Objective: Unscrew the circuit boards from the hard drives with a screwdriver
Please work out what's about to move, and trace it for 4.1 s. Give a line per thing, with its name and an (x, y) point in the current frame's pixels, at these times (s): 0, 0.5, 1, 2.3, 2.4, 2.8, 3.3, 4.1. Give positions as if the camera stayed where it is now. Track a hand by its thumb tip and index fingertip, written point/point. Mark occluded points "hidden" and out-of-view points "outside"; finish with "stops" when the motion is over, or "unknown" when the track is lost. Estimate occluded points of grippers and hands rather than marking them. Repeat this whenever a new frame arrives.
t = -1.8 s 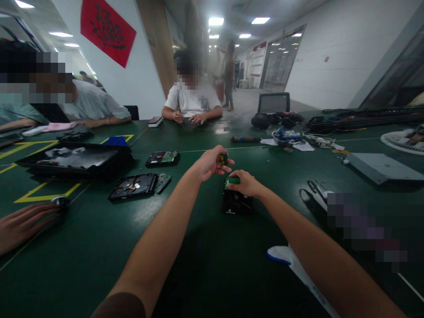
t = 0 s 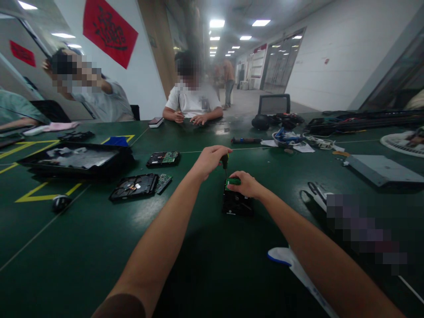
left hand: (228, 150)/(231, 153) (224, 144)/(226, 150) (225, 141)/(226, 153) (232, 148)/(230, 152) (232, 148)/(230, 151) (226, 149)/(226, 150) (227, 149)/(229, 149) (235, 147)/(231, 154)

